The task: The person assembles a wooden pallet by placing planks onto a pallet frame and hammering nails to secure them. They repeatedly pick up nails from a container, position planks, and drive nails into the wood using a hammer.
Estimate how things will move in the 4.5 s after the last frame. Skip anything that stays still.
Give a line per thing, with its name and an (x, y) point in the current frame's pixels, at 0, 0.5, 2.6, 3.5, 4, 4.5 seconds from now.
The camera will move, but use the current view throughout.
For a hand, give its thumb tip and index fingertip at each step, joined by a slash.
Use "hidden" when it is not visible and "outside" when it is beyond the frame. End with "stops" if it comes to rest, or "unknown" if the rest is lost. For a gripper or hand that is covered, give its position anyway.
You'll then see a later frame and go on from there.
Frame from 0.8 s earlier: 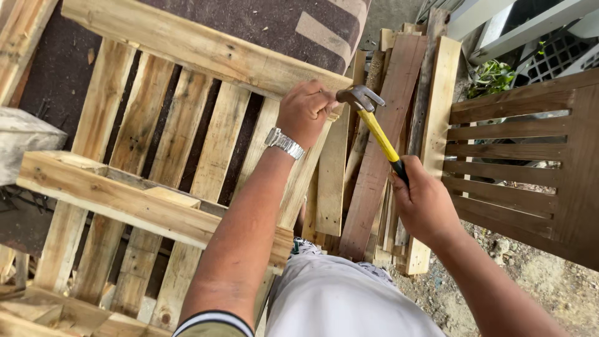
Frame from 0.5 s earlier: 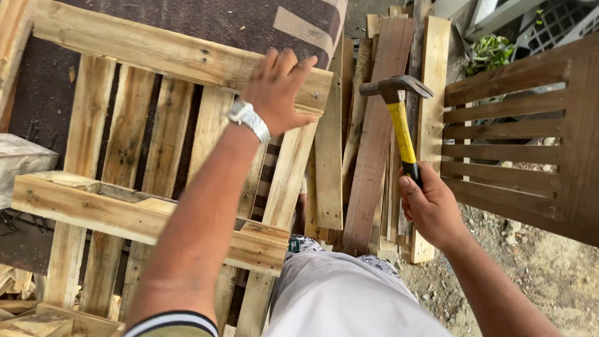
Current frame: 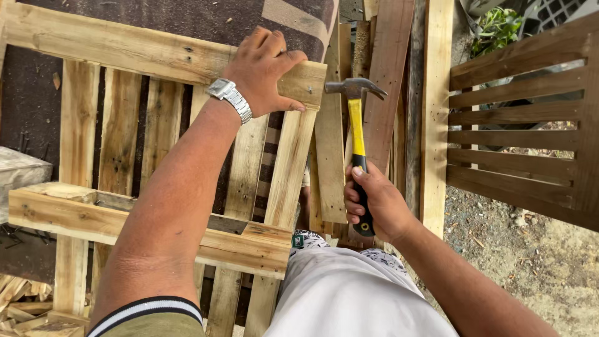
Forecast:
claw hammer with yellow and black handle: (357, 131) (419, 82) (392, 118) (390, 105) (399, 143) (369, 147)
left hand: (299, 114)/(300, 57) (308, 117)/(308, 58) (313, 111)/(314, 52) (318, 109)/(316, 35) (46, 45)/(33, 34) (50, 20)/(53, 16)
right hand: (362, 171)/(357, 177) (419, 160)/(426, 155) (422, 160)/(417, 159) (410, 160)/(418, 164) (401, 174)/(404, 174) (374, 164)/(379, 163)

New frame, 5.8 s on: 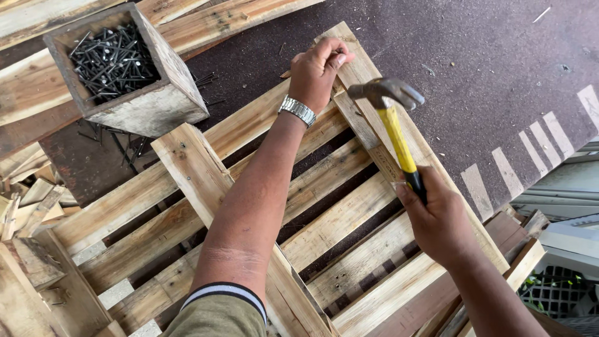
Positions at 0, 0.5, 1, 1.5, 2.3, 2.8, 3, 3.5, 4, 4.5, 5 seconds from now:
claw hammer with yellow and black handle: (395, 133) (431, 68) (379, 97) (380, 84) (386, 93) (541, 57) (359, 103) (381, 125) (397, 219) (391, 238) (396, 246)
square wooden box of nails: (126, 75) (126, 75) (126, 75) (126, 75) (126, 75) (126, 75) (126, 75) (126, 75) (130, 73) (140, 63) (206, 31)
left hand: (342, 50)/(344, 50) (347, 60)/(349, 57) (344, 60)/(348, 58) (323, 33)/(329, 40) (329, 34)/(332, 43) (328, 30)/(332, 47) (328, 22)/(332, 31) (329, 39)/(325, 43) (142, 121)/(32, 54) (161, 98)/(92, 41) (218, 63)/(163, 4)
right hand: (402, 188)/(403, 188) (415, 134)/(419, 130) (396, 143)/(404, 144) (399, 148)/(402, 155) (393, 143)/(395, 147) (418, 123)/(422, 128) (376, 138)/(378, 148) (380, 165)/(382, 173) (402, 258)/(404, 257) (399, 279)/(402, 275) (402, 288)/(404, 284)

